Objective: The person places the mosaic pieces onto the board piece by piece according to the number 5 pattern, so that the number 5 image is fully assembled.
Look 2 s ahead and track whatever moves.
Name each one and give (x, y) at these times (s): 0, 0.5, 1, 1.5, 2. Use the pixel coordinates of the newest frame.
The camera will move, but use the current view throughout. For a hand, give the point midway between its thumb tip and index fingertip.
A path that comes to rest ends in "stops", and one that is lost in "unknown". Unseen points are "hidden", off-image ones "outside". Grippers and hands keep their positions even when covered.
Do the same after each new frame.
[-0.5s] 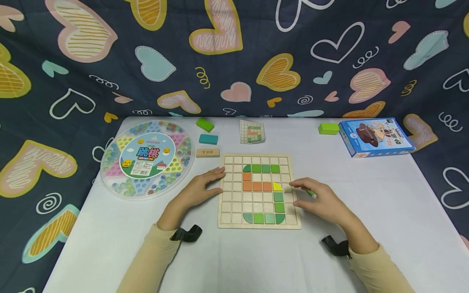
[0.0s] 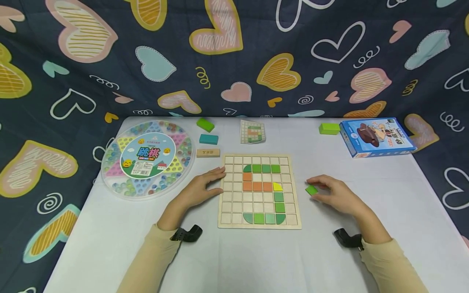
green square mosaic tile: (311, 190) (311, 191) (306, 186) (280, 197) (252, 207)
right hand: (306, 188) (310, 189) (305, 187) (280, 198) (252, 209)

